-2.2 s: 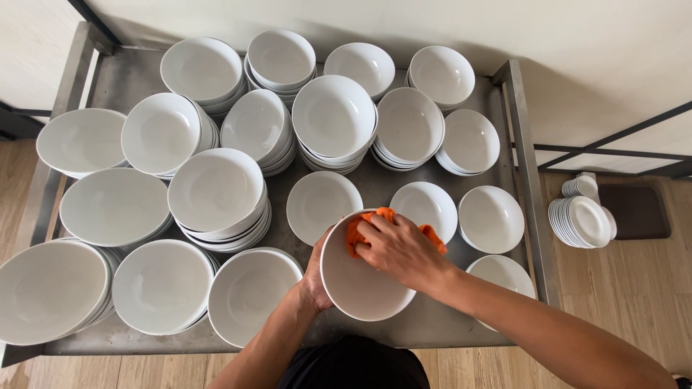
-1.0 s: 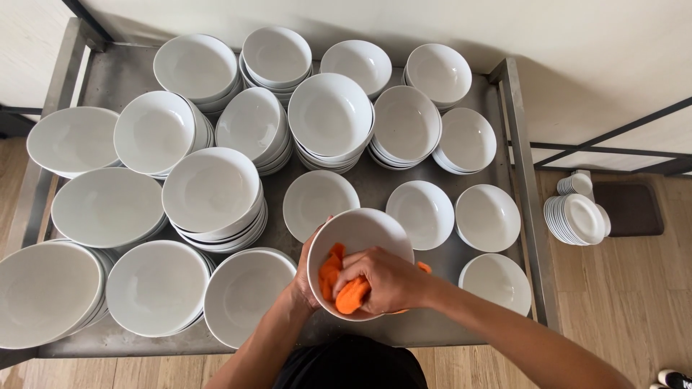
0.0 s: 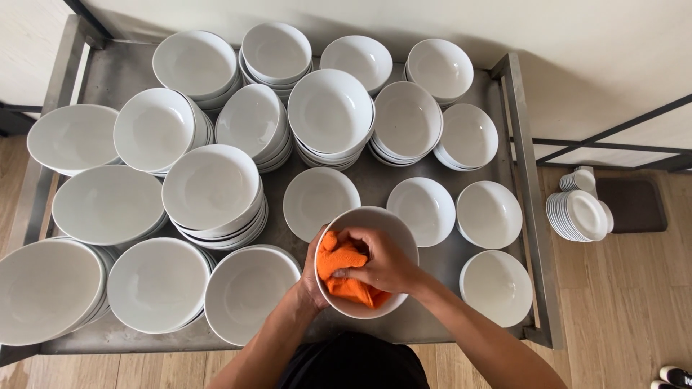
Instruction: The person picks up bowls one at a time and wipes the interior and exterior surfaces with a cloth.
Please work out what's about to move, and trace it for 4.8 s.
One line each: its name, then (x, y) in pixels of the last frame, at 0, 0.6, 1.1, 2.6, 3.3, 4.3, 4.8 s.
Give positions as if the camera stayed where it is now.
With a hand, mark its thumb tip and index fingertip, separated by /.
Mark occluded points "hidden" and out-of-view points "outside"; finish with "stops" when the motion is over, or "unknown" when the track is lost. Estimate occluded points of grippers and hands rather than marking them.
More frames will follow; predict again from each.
orange cloth: (347, 271) (375, 276) (372, 227) (371, 296) (352, 243) (372, 290) (374, 243)
left hand: (326, 221)/(354, 227) (311, 225)/(334, 230) (309, 225)/(331, 233) (336, 238)/(359, 255) (337, 226)/(368, 235) (331, 231)/(366, 244) (334, 232)/(370, 243)
right hand: (334, 273)/(337, 253) (391, 294)/(385, 278) (382, 241)/(381, 246) (384, 303)/(365, 303) (366, 243)/(347, 250) (393, 303)/(380, 307) (388, 256)/(381, 254)

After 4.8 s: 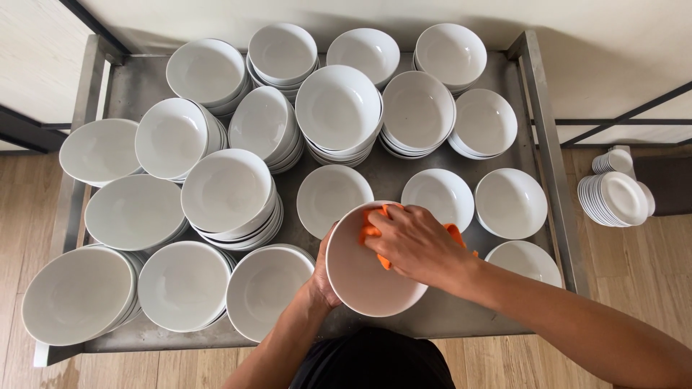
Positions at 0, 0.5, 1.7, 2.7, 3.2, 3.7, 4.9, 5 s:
orange cloth: (381, 234) (376, 233) (340, 261) (388, 264) (362, 306) (351, 272) (347, 270) (350, 278)
left hand: (339, 226)/(377, 235) (342, 229)/(380, 236) (328, 228)/(366, 236) (328, 222)/(366, 225) (331, 222)/(372, 226) (334, 223)/(378, 226) (327, 210)/(372, 211) (327, 207)/(370, 208)
right hand: (396, 248)/(387, 246) (372, 228)/(377, 242) (346, 268)/(335, 274) (403, 256)/(384, 227) (377, 298)/(348, 270) (352, 261)/(337, 239) (342, 261)/(344, 245) (343, 271)/(341, 253)

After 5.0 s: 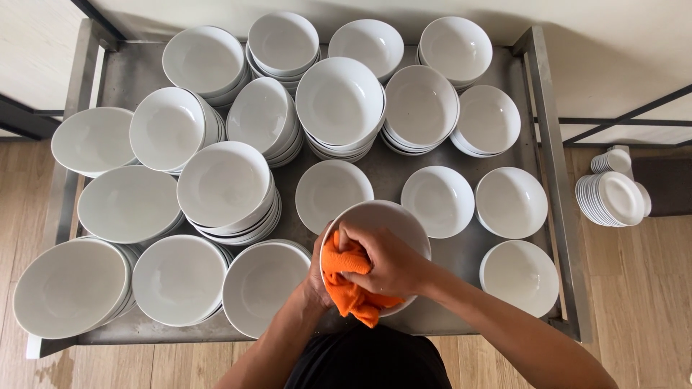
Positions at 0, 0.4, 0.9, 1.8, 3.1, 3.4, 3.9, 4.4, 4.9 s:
white ceramic bowl: (375, 258) (376, 261) (371, 264) (363, 249) (421, 298) (438, 292) (442, 289) (444, 290) (447, 288)
orange cloth: (350, 278) (381, 311) (405, 273) (379, 280) (439, 366) (444, 364) (443, 361) (443, 362) (452, 364)
left hand: (327, 204)/(370, 205) (315, 209)/(348, 210) (318, 208)/(349, 210) (326, 210)/(353, 213) (366, 268)/(374, 263) (362, 280)/(373, 278) (359, 291)/(373, 290) (356, 288)/(368, 289) (328, 199)/(324, 182)
right hand: (343, 271)/(342, 252) (371, 315)/(381, 292) (411, 249)/(388, 240) (381, 282)/(386, 263) (440, 318)/(432, 301) (450, 317)/(445, 306) (454, 315)/(451, 304) (456, 316)/(453, 312) (475, 308)/(448, 324)

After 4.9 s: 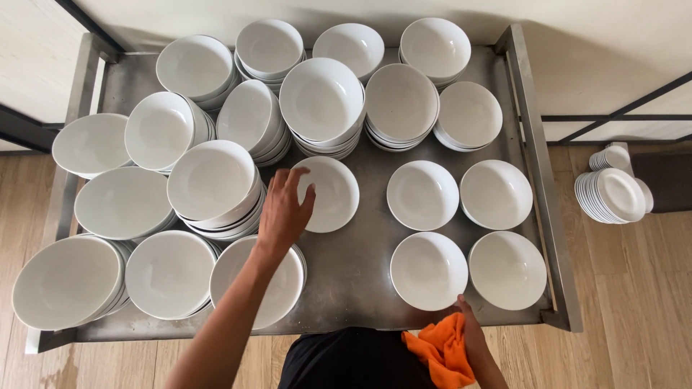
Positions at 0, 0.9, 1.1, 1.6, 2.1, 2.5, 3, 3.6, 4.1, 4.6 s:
orange cloth: (440, 349) (443, 343) (444, 343) (445, 338) (440, 318) (427, 211) (388, 194) (408, 201) (394, 215) (387, 191)
white ceramic bowl: (322, 194) (322, 191) (321, 191) (316, 185) (311, 188) (327, 209) (348, 226) (359, 224) (343, 235) (347, 238)
left hand: (311, 187)/(307, 171) (300, 169)/(298, 170) (289, 172)/(294, 170) (286, 174)/(297, 166) (274, 185)/(271, 188) (291, 219)/(284, 221) (314, 237)/(305, 240) (290, 220)/(315, 228) (315, 215)/(338, 208) (317, 212)/(345, 205)
right hand: (462, 293)/(437, 311) (439, 298)/(439, 334) (438, 299)/(439, 334) (440, 294)/(441, 325) (444, 281)/(434, 284) (474, 208)/(467, 200) (377, 193)/(382, 167) (403, 213)/(394, 202) (384, 210)/(384, 210) (375, 215)/(409, 188)

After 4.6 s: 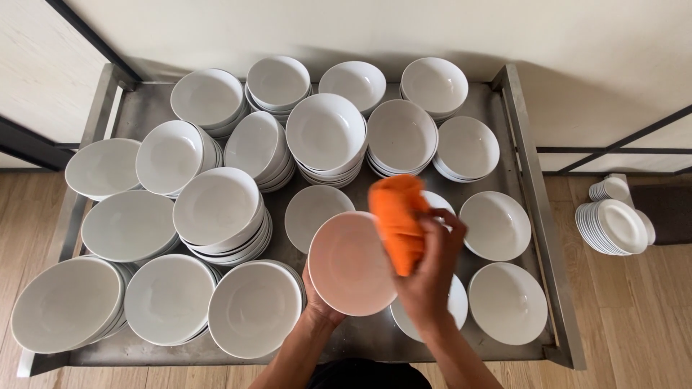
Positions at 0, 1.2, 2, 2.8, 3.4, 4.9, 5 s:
orange cloth: (397, 220) (378, 280) (358, 242) (385, 249) (345, 288) (377, 294) (382, 273)
white ceramic bowl: (356, 264) (374, 272) (373, 293) (364, 279) (364, 280) hidden hidden
left hand: (327, 237)/(354, 231) (339, 243)/(376, 242) (343, 242)/(377, 242) (333, 240)/(357, 252) (327, 239)/(360, 251) unknown
right hand: (385, 243)/(419, 218) (399, 302)/(391, 297) (362, 256)/(342, 265) (389, 282)/(393, 280) (350, 306)/(333, 280) (390, 317)/(389, 307) (401, 291)/(388, 290)

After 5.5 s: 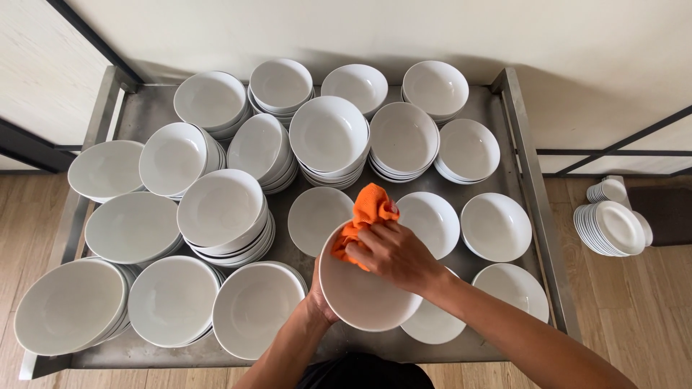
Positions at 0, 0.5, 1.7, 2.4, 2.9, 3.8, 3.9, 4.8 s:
orange cloth: (364, 220) (387, 217) (339, 256) (344, 309) (387, 264) (374, 239) (380, 240) (334, 306)
right hand: (363, 237)/(362, 252) (379, 245)/(381, 259) (333, 257)/(337, 236) (346, 322)/(327, 313) (390, 283)/(395, 289) (361, 250)/(357, 254) (371, 254)/(368, 259) (334, 326)/(325, 310)

